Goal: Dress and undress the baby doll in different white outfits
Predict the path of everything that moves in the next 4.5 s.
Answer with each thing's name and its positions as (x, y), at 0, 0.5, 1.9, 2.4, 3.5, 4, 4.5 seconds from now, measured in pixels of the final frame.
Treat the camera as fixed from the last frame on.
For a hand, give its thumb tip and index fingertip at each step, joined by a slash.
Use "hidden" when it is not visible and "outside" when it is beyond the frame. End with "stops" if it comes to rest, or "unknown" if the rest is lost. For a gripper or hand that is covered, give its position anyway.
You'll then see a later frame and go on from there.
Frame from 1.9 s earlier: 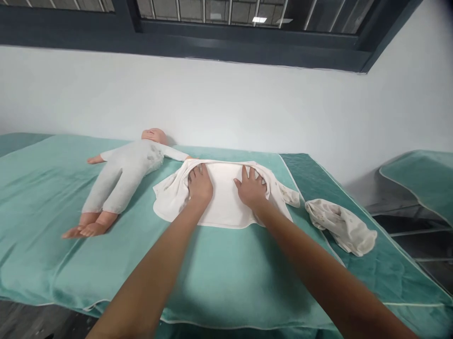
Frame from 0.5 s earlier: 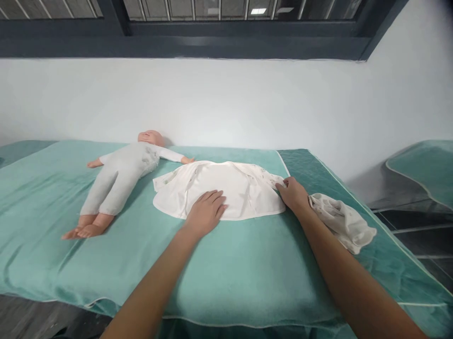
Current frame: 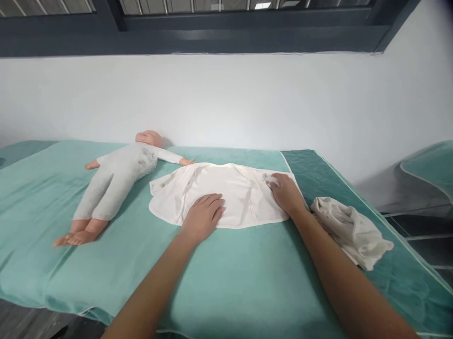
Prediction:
baby doll: (126, 164) (126, 164) (126, 164) (126, 164) (116, 165) (204, 172) (220, 184)
white printed baby shirt: (226, 195) (215, 195) (217, 199) stops
left hand: (223, 209)/(225, 203) (166, 188)/(165, 180) (182, 223)/(186, 227) (180, 221)/(185, 223) (100, 168)/(112, 172) (183, 186)/(193, 176) (195, 181)/(202, 186)
right hand: (275, 183)/(272, 176) (221, 190)/(220, 181) (254, 225)/(255, 224) (234, 220)/(233, 209) unknown

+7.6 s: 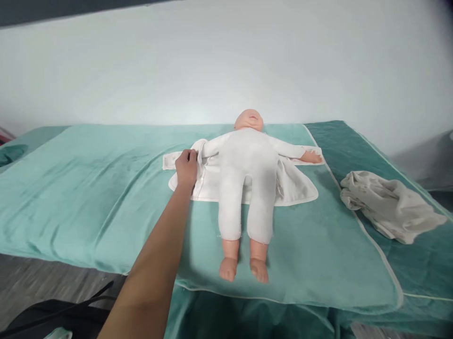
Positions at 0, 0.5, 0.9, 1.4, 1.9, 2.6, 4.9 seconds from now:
baby doll: (248, 160) (248, 160) (248, 160) (242, 167) (239, 169) (234, 162) (229, 168)
white printed baby shirt: (216, 174) (214, 177) (213, 179) (210, 179) (208, 176) (210, 164) (254, 161)
left hand: (194, 152)/(198, 157) (193, 152)/(198, 158) (191, 153)/(194, 155) (191, 152)/(193, 154) (190, 143)/(192, 147) (210, 124)/(208, 131) (262, 147)/(265, 139)

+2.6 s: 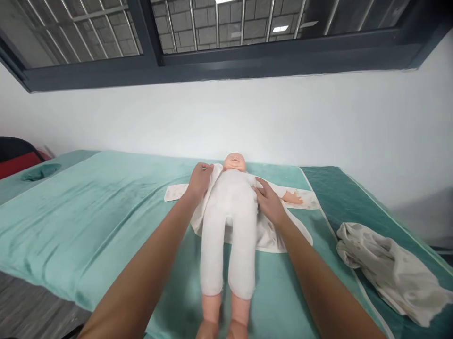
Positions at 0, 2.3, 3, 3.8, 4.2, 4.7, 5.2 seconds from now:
white printed baby shirt: (209, 200) (250, 200) (228, 198) (227, 200) (225, 200) (230, 198) (230, 197)
left hand: (213, 166)/(210, 170) (259, 187)/(262, 180) (221, 173)/(221, 172) (198, 229)/(205, 224) (184, 223)/(186, 215) (169, 201)/(171, 189) (167, 202)/(170, 189)
right hand: (253, 188)/(254, 178) (277, 176)/(272, 176) (243, 198)/(236, 191) (254, 229)/(256, 227) (284, 219)/(281, 216) (292, 200)/(285, 190) (295, 207)/(290, 191)

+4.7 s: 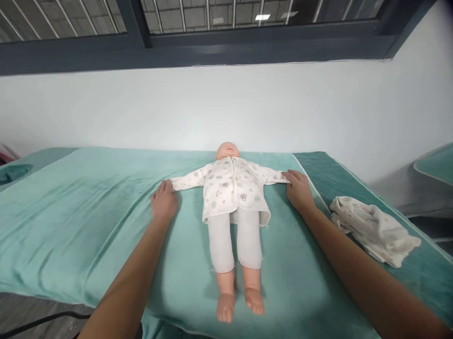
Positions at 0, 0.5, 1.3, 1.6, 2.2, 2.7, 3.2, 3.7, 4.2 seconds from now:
baby doll: (232, 194) (232, 194) (232, 194) (232, 194) (232, 194) (232, 194) (238, 192) (244, 184) (244, 234)
white printed baby shirt: (232, 186) (233, 185) (235, 186) (236, 186) (236, 188) (236, 188) (238, 184) (246, 176) (272, 226)
white printed baby pants: (373, 230) (373, 230) (373, 230) (373, 230) (373, 230) (373, 230) (373, 230) (373, 230) (387, 233)
left hand: (171, 194)/(170, 182) (168, 195)/(169, 181) (210, 220)/(208, 208) (210, 221)/(209, 212) (205, 221)/(203, 215) (204, 199)/(208, 198) (215, 183)/(221, 181) (218, 177)/(221, 172) (210, 212)/(208, 203)
right hand: (288, 183)/(281, 174) (292, 188)/(286, 175) (275, 219)/(263, 202) (276, 219)/(262, 205) (285, 222)/(279, 208) (319, 220)/(318, 214) (256, 188)/(250, 180) (262, 179)/(252, 176) (359, 224)/(364, 218)

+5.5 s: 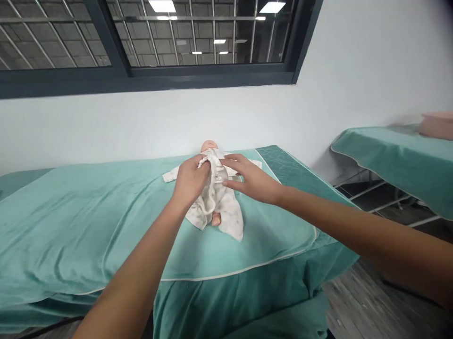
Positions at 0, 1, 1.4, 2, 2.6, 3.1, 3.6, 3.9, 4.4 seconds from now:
white printed baby pants: (216, 198) (219, 199) (218, 206) (217, 205) (222, 198) (224, 203) (226, 222) (228, 220) (224, 203)
left hand: (209, 163)/(214, 168) (211, 157)/(215, 161) (228, 190)/(232, 183) (222, 185)/(227, 179) (222, 185)/(227, 180) (223, 186)/(226, 182) (229, 210)/(229, 213) (238, 205)/(238, 205) (234, 188)/(231, 187)
right hand: (226, 181)/(216, 162) (223, 178)/(222, 183) (227, 158)/(220, 163) (221, 166)/(214, 167) (225, 164)/(217, 162) (235, 186)/(231, 183) (234, 211)/(234, 208) (239, 205)/(235, 204) (239, 186)/(240, 190)

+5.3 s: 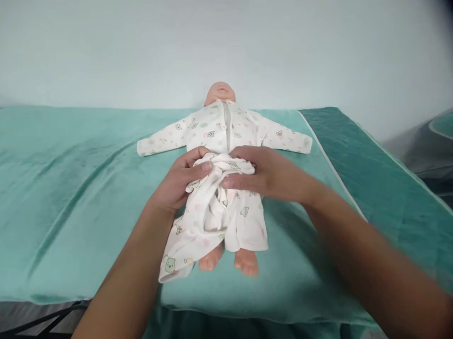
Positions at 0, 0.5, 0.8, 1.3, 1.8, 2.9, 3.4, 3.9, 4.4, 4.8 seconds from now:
white printed baby pants: (218, 207) (222, 200) (219, 202) (221, 204) (215, 210) (233, 256) (245, 265) (230, 274) (239, 276) (232, 265)
left hand: (215, 165)/(211, 166) (218, 194)/(218, 181) (209, 168)/(214, 159) (221, 187)/(220, 176) (203, 164)/(209, 159) (212, 245)/(217, 215) unknown
right hand: (225, 182)/(229, 176) (224, 149)/(213, 152) (214, 174)/(202, 163) (221, 158)/(209, 151) (216, 207)/(203, 191) (214, 215)/(207, 204) (227, 224)/(224, 224) (218, 228)/(223, 225) (222, 227)/(228, 224) (216, 235)/(220, 224)

